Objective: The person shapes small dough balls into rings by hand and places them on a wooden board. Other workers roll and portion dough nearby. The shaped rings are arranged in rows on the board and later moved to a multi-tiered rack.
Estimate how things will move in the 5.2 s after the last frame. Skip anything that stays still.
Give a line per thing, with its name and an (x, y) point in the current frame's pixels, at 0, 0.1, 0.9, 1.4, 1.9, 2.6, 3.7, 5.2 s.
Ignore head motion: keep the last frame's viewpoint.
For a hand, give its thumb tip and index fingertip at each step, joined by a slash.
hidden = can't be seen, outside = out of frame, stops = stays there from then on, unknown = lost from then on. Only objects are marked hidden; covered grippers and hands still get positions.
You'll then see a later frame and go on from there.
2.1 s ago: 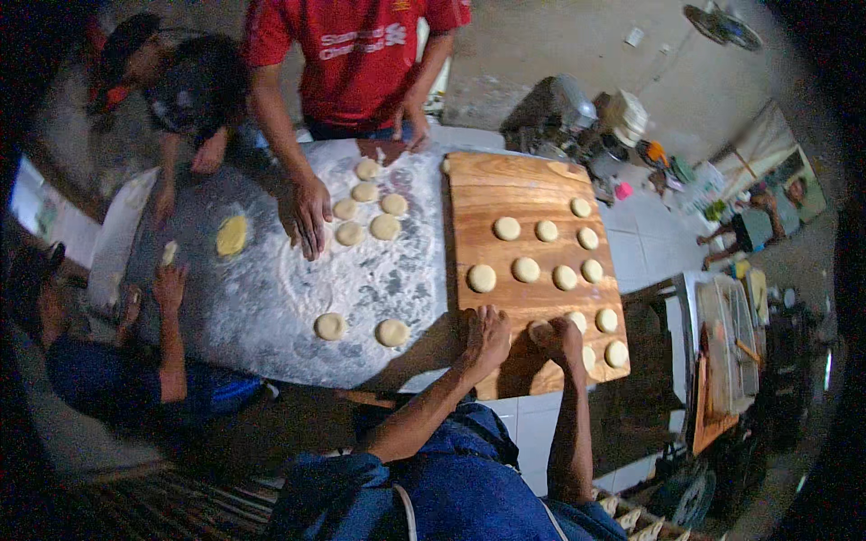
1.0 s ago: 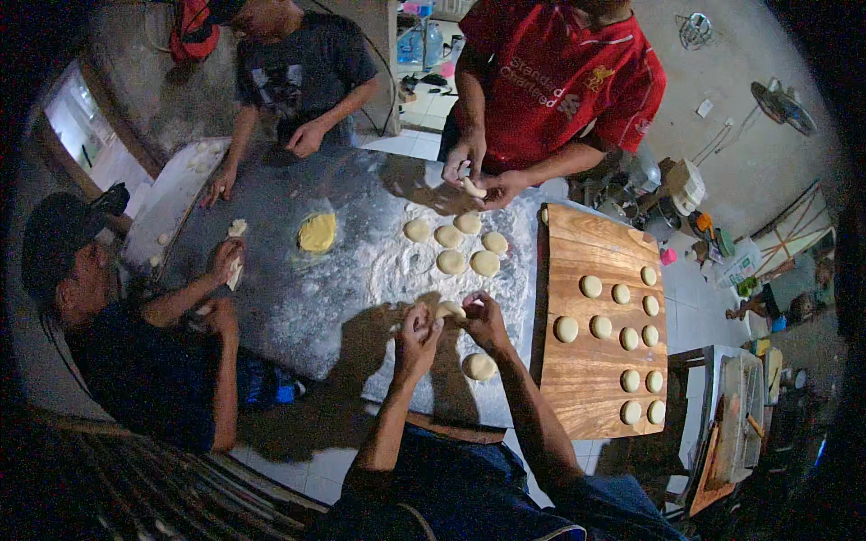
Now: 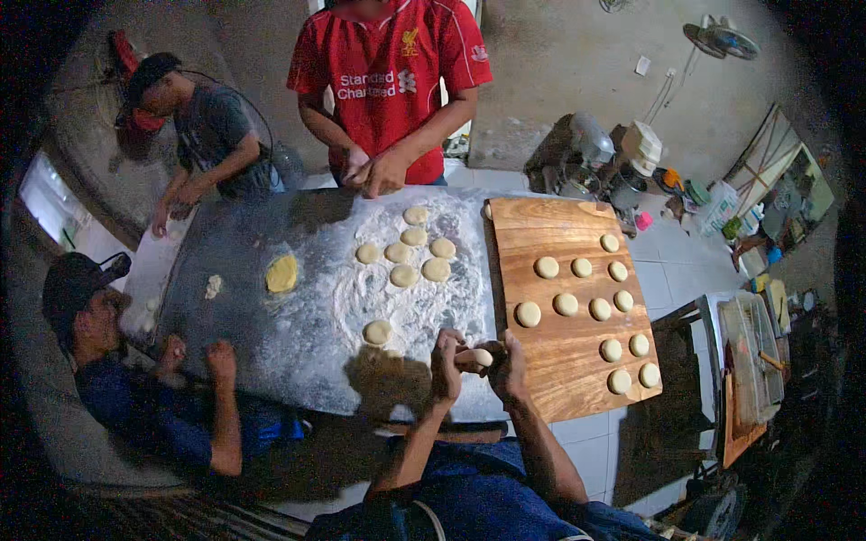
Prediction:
dough ball shaped into ring: (475, 357) (474, 356) (502, 362) (495, 368) (464, 373) (478, 385) (553, 394) (553, 393)
dough ball shaped into ring: (620, 381) (620, 381) (620, 381) (620, 381) (620, 381) (620, 381) (620, 373) (414, 329)
left hand: (449, 338)/(459, 336) (460, 337)/(463, 335) (488, 343)/(487, 352) (489, 353)/(478, 358) (455, 357)/(461, 360) (463, 378)/(458, 366) (542, 385)/(537, 373) (406, 343)/(401, 339)
right hand: (502, 335)/(474, 345) (484, 339)/(472, 340) (510, 342)/(499, 361) (508, 354)/(495, 371) (475, 361)/(472, 380) (485, 377)/(484, 392) (606, 392)/(622, 374) (424, 335)/(431, 320)

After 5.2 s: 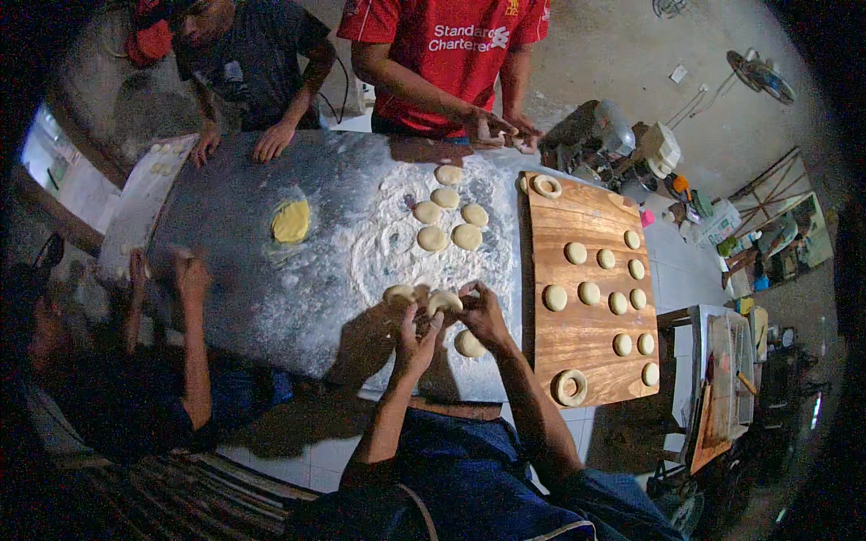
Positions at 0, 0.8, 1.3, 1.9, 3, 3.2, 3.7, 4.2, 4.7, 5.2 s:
dough ball shaped into ring: (444, 303) (479, 333) (522, 335) (549, 352) (557, 341) stops
dough ball shaped into ring: (470, 342) (470, 342) (470, 342) (470, 342) (470, 342) (470, 342) (474, 342) (469, 346) (462, 345) (497, 345)
left hand: (433, 317)/(426, 311) (458, 327)/(453, 312) (487, 307)/(497, 326) (513, 316)/(523, 332) (536, 318)/(524, 317) (550, 331)/(545, 320) (410, 349)/(406, 343) (465, 347)/(458, 339) (447, 353)/(445, 330) (488, 321)/(479, 333)
right hand: (450, 310)/(460, 295) (509, 313)/(485, 325) (534, 310)/(515, 340) (572, 334)/(547, 354) (565, 357)/(591, 332) (567, 368)/(592, 338) (494, 351)/(488, 332) (470, 350)/(486, 326) (483, 322)/(470, 331) (518, 321)/(489, 348)

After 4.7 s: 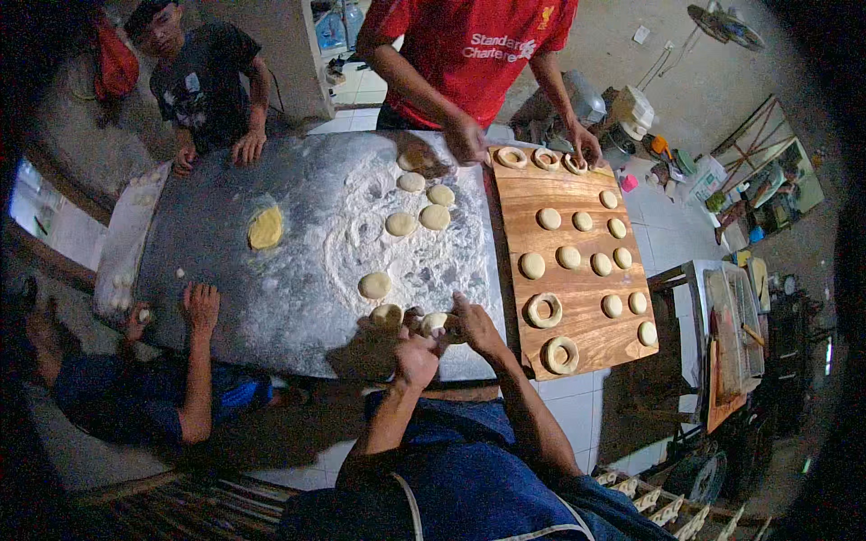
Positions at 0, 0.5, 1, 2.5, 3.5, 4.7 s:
dough ball shaped into ring: (437, 323) (472, 318) (505, 321) (590, 348) stops
dough ball shaped into ring: (386, 316) (386, 316) (386, 316) (386, 316) (387, 317) (449, 324)
dough ball shaped into ring: (612, 306) (612, 306) (612, 306) (612, 306) (437, 298) (437, 303)
left hand: (424, 334)/(420, 312) (462, 297)/(455, 310) (491, 298)/(489, 315) (584, 337)/(580, 327) (383, 320)/(371, 305) (420, 311)/(428, 308)
right hand: (458, 299)/(447, 310) (492, 292)/(468, 325) (517, 298)/(505, 323) (609, 325)/(628, 305) (439, 293)/(444, 269) (469, 298)/(448, 317)

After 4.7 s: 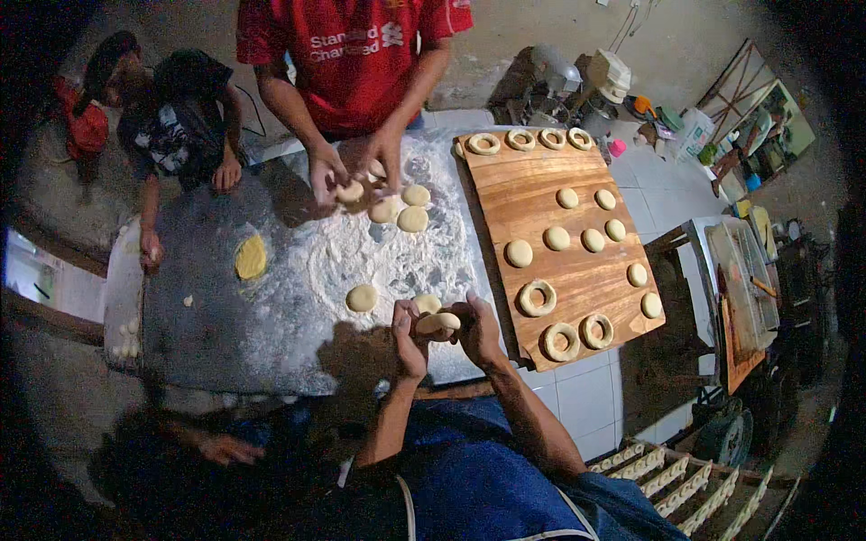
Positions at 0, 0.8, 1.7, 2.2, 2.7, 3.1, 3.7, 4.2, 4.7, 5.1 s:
dough ball shaped into ring: (437, 325) (510, 312) (577, 282) stops
dough ball shaped into ring: (428, 304) (428, 304) (428, 304) (428, 304) (425, 301) (459, 307) (480, 315) (534, 303) (560, 314) (586, 321)
left hand: (407, 315)/(416, 310) (494, 298)/(495, 302) (557, 264)/(551, 271) (570, 276)/(562, 264) (433, 309)/(415, 302) (455, 317)/(440, 307) (475, 324)/(467, 302) (512, 284)/(518, 295) (564, 302)/(557, 301) (584, 300)/(581, 305)
right hand: (457, 294)/(440, 315) (533, 298)/(519, 317) (586, 296)/(593, 275) (608, 327)/(613, 308) (523, 327)/(516, 308) (463, 317)/(461, 302) (502, 282)/(490, 293) (561, 277)/(534, 302) (588, 296)/(567, 321) (607, 309)/(592, 324)

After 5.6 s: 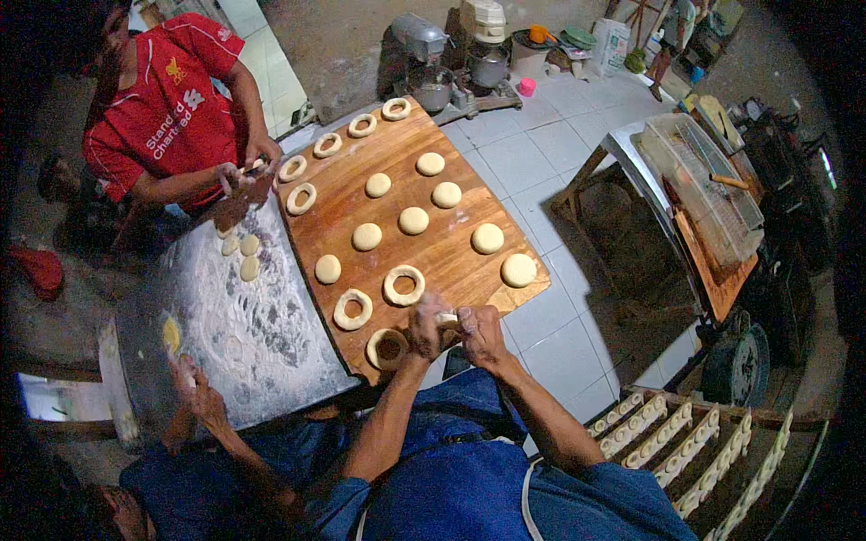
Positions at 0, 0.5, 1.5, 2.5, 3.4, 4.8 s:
dough ball shaped into ring: (447, 319) (478, 296) stops
dough ball shaped into ring: (518, 270) (518, 270) (399, 362) (336, 384) (367, 387) (399, 389)
left hand: (437, 299)/(445, 310) (454, 275)/(458, 283) (415, 360)/(410, 351) (338, 394)/(334, 387) (367, 399)/(357, 376) (385, 374)/(384, 364)
right hand: (459, 305)/(461, 331) (482, 306)/(489, 296) (506, 294)/(502, 282) (345, 390)/(340, 371) (384, 347)/(374, 356) (388, 382)/(403, 384)

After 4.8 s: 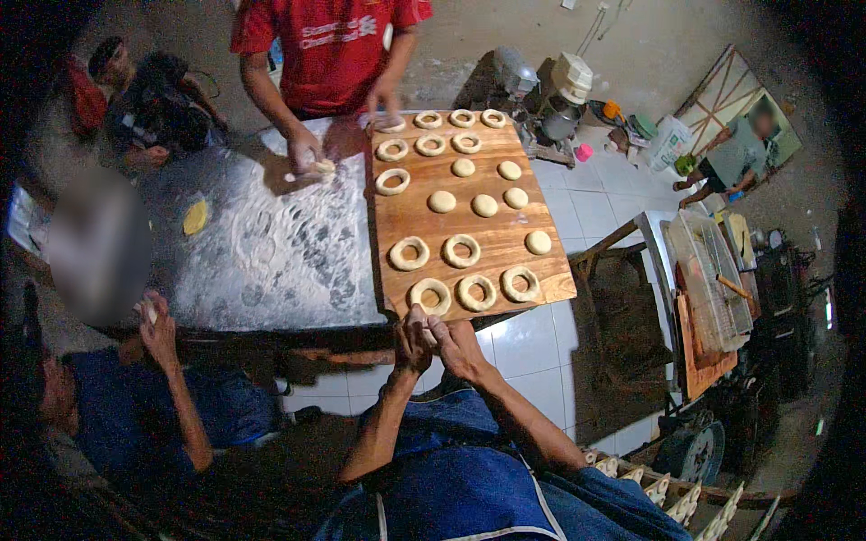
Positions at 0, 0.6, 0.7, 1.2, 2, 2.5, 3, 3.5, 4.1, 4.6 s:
dough ball shaped into ring: (430, 334) (531, 289) (538, 288) (544, 289) (551, 282) stops
dough ball: (537, 242) (537, 242) (537, 242) (537, 242) (537, 239) (422, 259) (317, 280) (320, 312) (327, 314) (359, 301)
left hand: (420, 318)/(416, 312) (517, 273)/(516, 287) (519, 269)/(519, 283) (536, 288)/(531, 272) (532, 280)/(526, 267) (414, 372)/(409, 367) (364, 387)/(359, 380) (317, 318)/(312, 315) (322, 318)/(315, 306) (331, 289)/(333, 282)
right hand: (432, 318)/(434, 332) (552, 277)/(537, 300) (560, 275)/(543, 298) (569, 277)/(552, 301) (541, 250)/(538, 234) (497, 310)/(478, 290) (320, 276)/(323, 254) (335, 319)/(339, 292) (335, 317)/(322, 295) (360, 267)/(366, 290)

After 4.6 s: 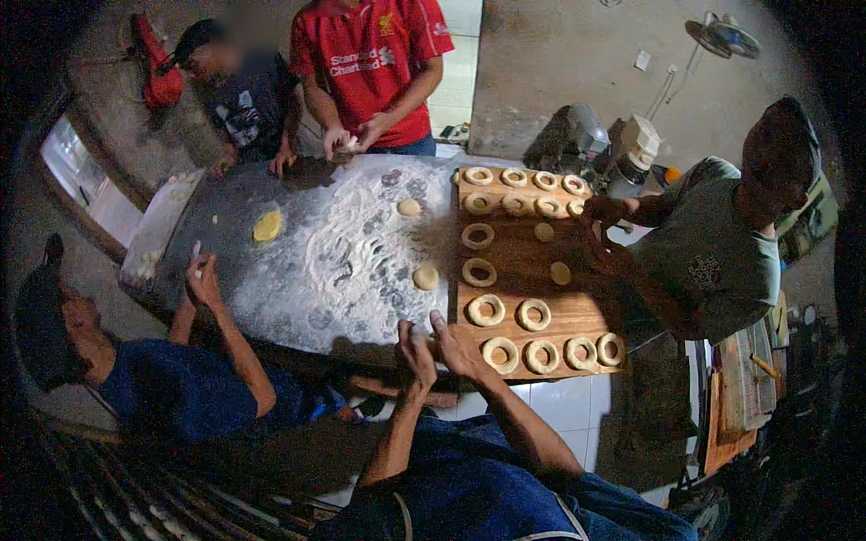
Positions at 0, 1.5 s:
dough ball: (433, 346) (569, 325)
left hand: (407, 330)/(408, 323) (541, 311)/(536, 307)
right hand: (440, 316)/(438, 336) (584, 315)/(573, 334)

